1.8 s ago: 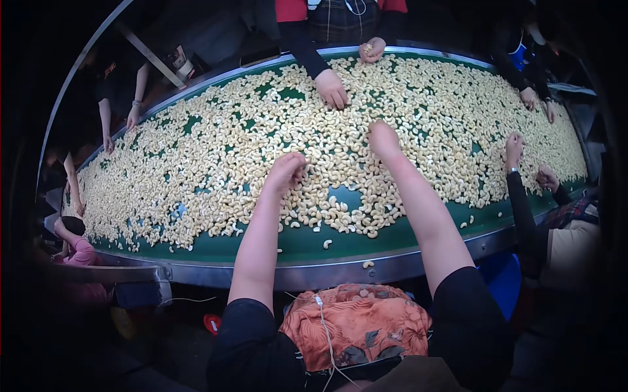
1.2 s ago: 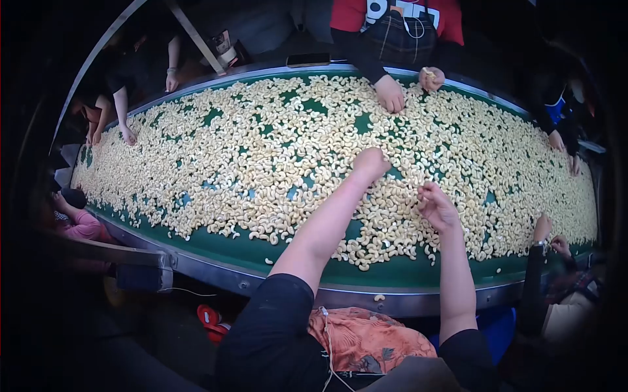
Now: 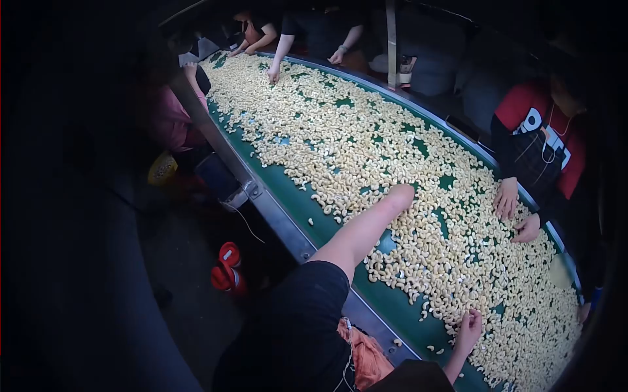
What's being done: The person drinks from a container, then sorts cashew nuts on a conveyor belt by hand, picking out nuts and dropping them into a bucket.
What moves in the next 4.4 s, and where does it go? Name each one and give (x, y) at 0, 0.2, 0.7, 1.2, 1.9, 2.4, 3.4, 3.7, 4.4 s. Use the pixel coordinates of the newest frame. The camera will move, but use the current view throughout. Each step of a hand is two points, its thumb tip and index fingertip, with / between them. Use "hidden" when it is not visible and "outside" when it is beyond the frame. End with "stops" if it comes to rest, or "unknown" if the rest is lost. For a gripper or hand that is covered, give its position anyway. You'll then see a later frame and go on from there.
left hand: (406, 202)/(406, 200) (405, 209)/(405, 206) (403, 235)/(403, 229) (442, 251)/(438, 258) (469, 291)/(467, 290) (486, 287)/(484, 286) (505, 350)/(504, 347) (514, 362)/(512, 361) (504, 384)/(505, 381)
right hand: (467, 314)/(468, 312) (459, 322)/(461, 320) (452, 334)/(453, 331) (459, 351)/(462, 346) (470, 334)/(472, 327) (466, 364)/(468, 357) (497, 366)/(501, 363) (511, 385)/(513, 380) outside

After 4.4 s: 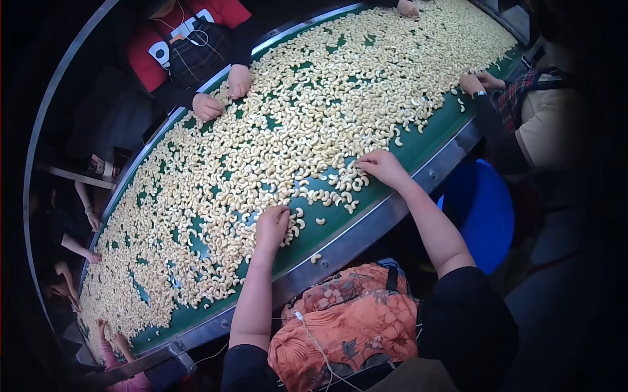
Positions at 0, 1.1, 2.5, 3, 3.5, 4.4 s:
left hand: (288, 213)/(287, 209) (286, 170)/(290, 170) (397, 138)/(400, 144) (417, 123)/(419, 127) (429, 114)/(432, 118) (445, 103)/(448, 107)
right hand: (362, 163)/(360, 160) (485, 104)/(480, 102) (455, 78)/(455, 81) (431, 67)/(433, 69) (434, 63)/(435, 64) (470, 57)/(469, 59)

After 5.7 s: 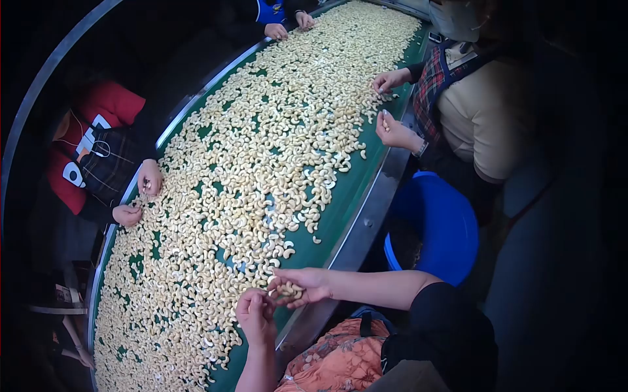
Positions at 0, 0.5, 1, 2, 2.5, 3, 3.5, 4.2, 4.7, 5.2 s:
handful of cashew nuts: (289, 291) (383, 240) hidden hidden hidden hidden hidden hidden hidden hidden
left hand: (257, 295)/(264, 297) (331, 262)/(329, 259) (318, 243)/(308, 219) (322, 213)/(311, 196) (342, 175)/(334, 162) (342, 175)/(333, 161) (346, 145)/(334, 130) (347, 146)/(336, 133) (347, 148)/(335, 136) (360, 117)/(352, 111)
right hand: (274, 271)/(272, 289) (375, 220)/(372, 239) (366, 186)/(357, 177) (339, 173)/(329, 158) (339, 110)/(336, 111) (314, 100)/(308, 99) (320, 111)/(316, 106) (370, 80)/(369, 81) (359, 65)/(357, 66) (374, 63)/(373, 63)

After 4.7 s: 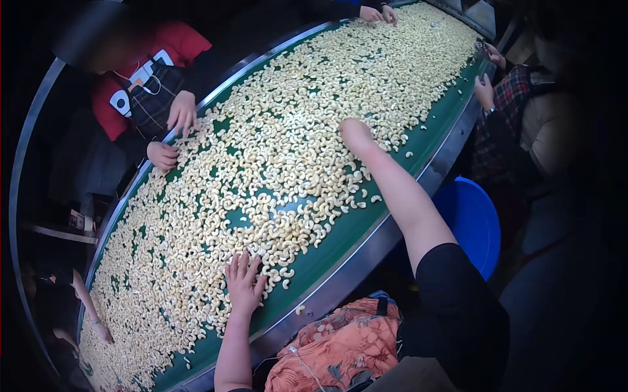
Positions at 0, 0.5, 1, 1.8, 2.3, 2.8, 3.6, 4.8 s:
few cashew nuts: hidden (357, 139) (467, 207) hidden hidden hidden hidden hidden
left hand: (265, 278)/(257, 260) (281, 258)/(274, 246) (349, 226)/(350, 218) (366, 163)/(361, 157) (384, 149)/(387, 149) (402, 134)/(409, 138) (436, 98)/(441, 103) (412, 102)/(410, 99)
right hand: (345, 133)/(344, 133) (358, 145)/(359, 142) (469, 208)/(469, 202) (377, 168)/(366, 166) (392, 152)/(382, 150) (411, 132)/(404, 133) (444, 97)/(437, 96) (395, 59)/(393, 59)

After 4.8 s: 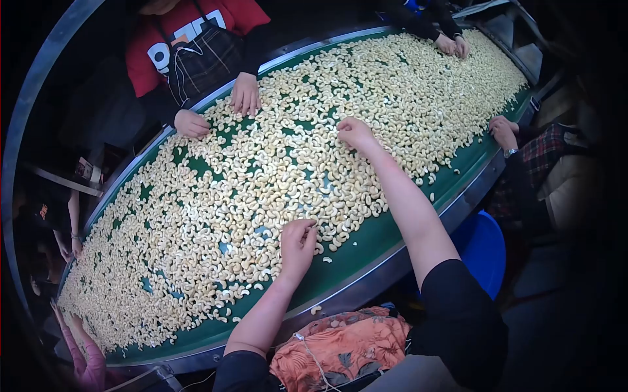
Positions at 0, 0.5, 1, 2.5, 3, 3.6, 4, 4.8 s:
left hand: (313, 232)/(313, 226) (318, 227)/(319, 221) (343, 219)/(343, 214) (412, 153)/(409, 152) (418, 146)/(416, 144) (393, 105)/(392, 104) (400, 102)/(398, 103) (459, 100)/(454, 99)
right hand: (339, 137)/(338, 135) (402, 143)/(403, 142) (421, 140)/(421, 138) (440, 149)/(442, 150) (455, 131)/(452, 134) (442, 148)/(439, 151) (445, 148)/(441, 151) (473, 128)/(470, 128)

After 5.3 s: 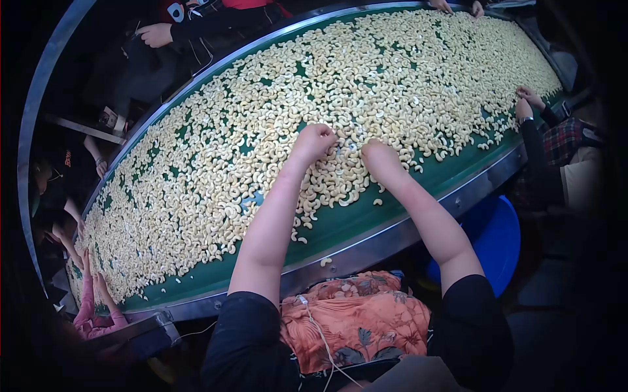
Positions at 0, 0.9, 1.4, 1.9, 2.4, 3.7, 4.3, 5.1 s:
handful of cashew nuts: hidden hidden (431, 144) (415, 136) hidden hidden hidden hidden
left hand: (334, 140)/(334, 142) (358, 172)/(354, 172) (374, 130)/(369, 128) (372, 107)/(370, 109) (411, 93)/(409, 92) (436, 74)/(435, 75) (460, 115)/(454, 119) (456, 113)/(450, 113)
right hand: (365, 155)/(369, 156) (388, 162)/(387, 159) (424, 128)/(419, 131) (404, 123)/(409, 134) (436, 99)/(437, 99) (462, 91)/(462, 94) (478, 120)/(477, 120) (471, 112)/(467, 112)

